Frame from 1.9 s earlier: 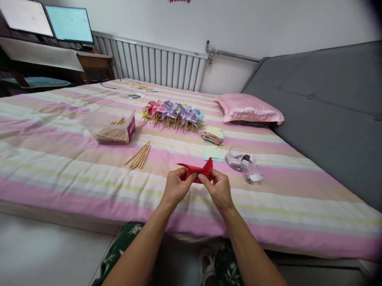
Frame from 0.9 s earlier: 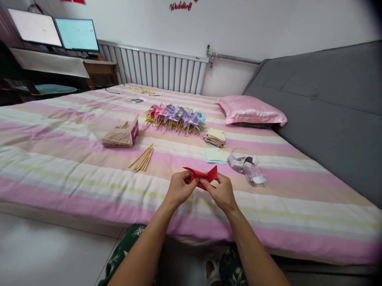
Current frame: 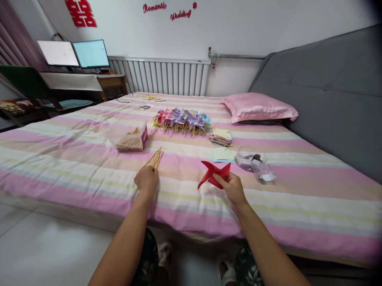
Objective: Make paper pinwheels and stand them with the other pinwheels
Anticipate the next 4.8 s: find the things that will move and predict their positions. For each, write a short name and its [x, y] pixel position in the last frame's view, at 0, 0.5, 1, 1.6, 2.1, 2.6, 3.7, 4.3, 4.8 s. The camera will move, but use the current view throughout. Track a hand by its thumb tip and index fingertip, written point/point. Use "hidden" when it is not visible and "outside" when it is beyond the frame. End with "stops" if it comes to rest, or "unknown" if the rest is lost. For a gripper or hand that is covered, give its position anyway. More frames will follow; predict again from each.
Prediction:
red paper pinwheel head: [215, 173] [219, 171] [227, 167] [227, 167] [226, 167] [222, 177] [216, 181] stops
thin wooden stick: hidden [171, 160] [194, 186] [192, 185] [188, 175] [203, 170] [208, 176] stops
left hand: [156, 170]/[155, 171] [159, 167]/[159, 167] [183, 176]/[185, 173] [195, 177]/[184, 173] [189, 176]/[188, 181] [203, 173]/[204, 176] [203, 179]/[205, 180] stops
right hand: [213, 174]/[214, 173] [219, 171]/[219, 170] [226, 168]/[227, 167] [226, 169]/[227, 167] [226, 169]/[225, 168] [223, 176]/[221, 174] [218, 178]/[218, 177] stops

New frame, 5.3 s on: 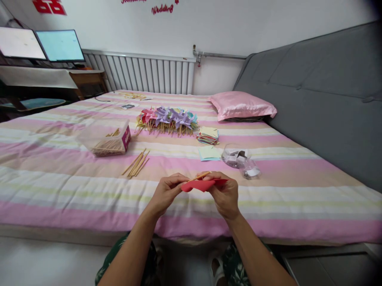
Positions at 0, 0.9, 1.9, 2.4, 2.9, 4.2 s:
red paper pinwheel head: [202, 185] [203, 186] [203, 187] [206, 185] [204, 165] [203, 157]
right hand: [204, 182]/[205, 180] [205, 182]/[207, 182] [206, 184]/[209, 183] [208, 182]/[214, 178] [208, 170]/[209, 165] [212, 167]/[212, 172]

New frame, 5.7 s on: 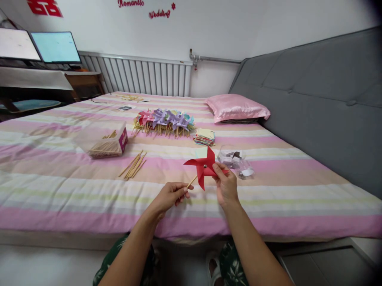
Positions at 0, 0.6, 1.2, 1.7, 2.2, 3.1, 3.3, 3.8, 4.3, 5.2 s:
red paper pinwheel head: [205, 166] [197, 158] [194, 156] [195, 158] [207, 167] [205, 164] [196, 157] [187, 153] [194, 158] [202, 165]
thin wooden stick: [193, 180] [188, 174] [186, 173] [188, 173] [196, 180] [195, 179] [189, 174] [184, 170] [191, 168] [196, 173]
left hand: [191, 189]/[194, 190] [188, 184]/[190, 183] [186, 183]/[188, 182] [188, 183]/[190, 183] [194, 190]/[195, 192] [194, 190]/[195, 191] [189, 185]/[191, 184] [186, 182]/[188, 181] [188, 186]/[187, 183] [189, 188]/[190, 185]
right hand: [214, 165]/[215, 164] [211, 166]/[207, 166] [204, 169]/[203, 174] [210, 166]/[208, 169] [208, 167]/[209, 164] [209, 166]/[208, 163] [220, 161]/[216, 160] [223, 163]/[218, 165] [225, 162]/[219, 160] [214, 164]/[210, 163]

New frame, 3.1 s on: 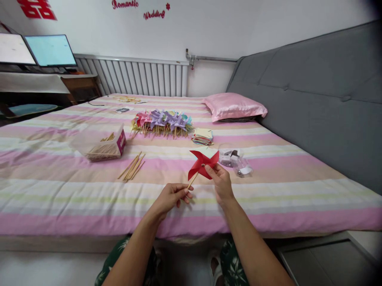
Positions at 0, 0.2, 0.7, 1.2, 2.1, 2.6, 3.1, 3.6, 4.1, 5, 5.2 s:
red paper pinwheel head: [203, 164] [194, 158] [185, 154] [192, 158] [200, 165] [207, 173] [205, 167] stops
thin wooden stick: [193, 180] [188, 174] [182, 170] [189, 168] [195, 173] [198, 180] [197, 175] [195, 172] [198, 173] stops
left hand: [192, 190]/[194, 191] [188, 185]/[190, 184] [184, 182]/[187, 181] [187, 186]/[186, 184] [188, 188]/[189, 186] [185, 189]/[188, 187] [186, 188]/[189, 186] stops
right hand: [207, 166]/[206, 163] [218, 161]/[214, 160] [220, 162]/[216, 165] [222, 161]/[216, 160] [211, 164]/[208, 162] [214, 163]/[213, 165] [216, 163]/[215, 163] [215, 164]/[214, 164] [206, 167]/[204, 166] [206, 167]/[204, 175] [206, 168]/[204, 175]

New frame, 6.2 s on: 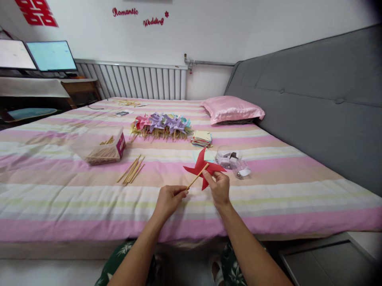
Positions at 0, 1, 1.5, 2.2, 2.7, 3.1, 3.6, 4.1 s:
red paper pinwheel head: [204, 168] [196, 162] [195, 162] [203, 169] [204, 171] [191, 160] [193, 161] [186, 166]
thin wooden stick: [198, 176] [191, 179] [190, 178] [195, 185] [196, 187] [188, 177] [191, 178] [186, 186]
left hand: [187, 192]/[190, 189] [191, 189]/[193, 190] [191, 189]/[193, 190] [195, 195]/[196, 199] [196, 197]/[197, 200] [190, 187]/[192, 189] [194, 189]/[195, 191] [181, 180]/[180, 184]
right hand: [204, 171]/[201, 173] [203, 170]/[202, 167] [203, 171]/[205, 166] [204, 171]/[204, 171] [204, 170]/[205, 172] [195, 175]/[193, 174] [189, 180]/[187, 183] [183, 185]/[182, 190]

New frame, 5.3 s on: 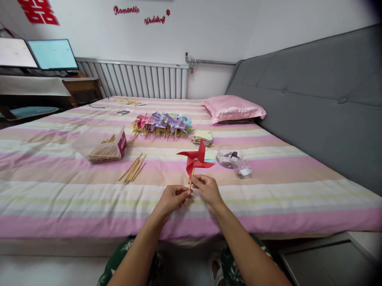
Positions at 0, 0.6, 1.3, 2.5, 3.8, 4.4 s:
red paper pinwheel head: [196, 159] [197, 159] [202, 162] [190, 158] [185, 155] [195, 147]
thin wooden stick: [192, 176] [193, 170] [196, 173] [189, 178] [186, 173] [192, 164]
left hand: [194, 191]/[193, 195] [192, 191]/[189, 192] [193, 194]/[191, 196] [193, 189]/[193, 191] [191, 186]/[192, 188] [186, 192]/[187, 190]
right hand: [191, 177]/[190, 182] [196, 174]/[199, 173] [203, 170]/[202, 170] [194, 174]/[193, 179] [184, 183]/[185, 182] [189, 171]/[190, 173]

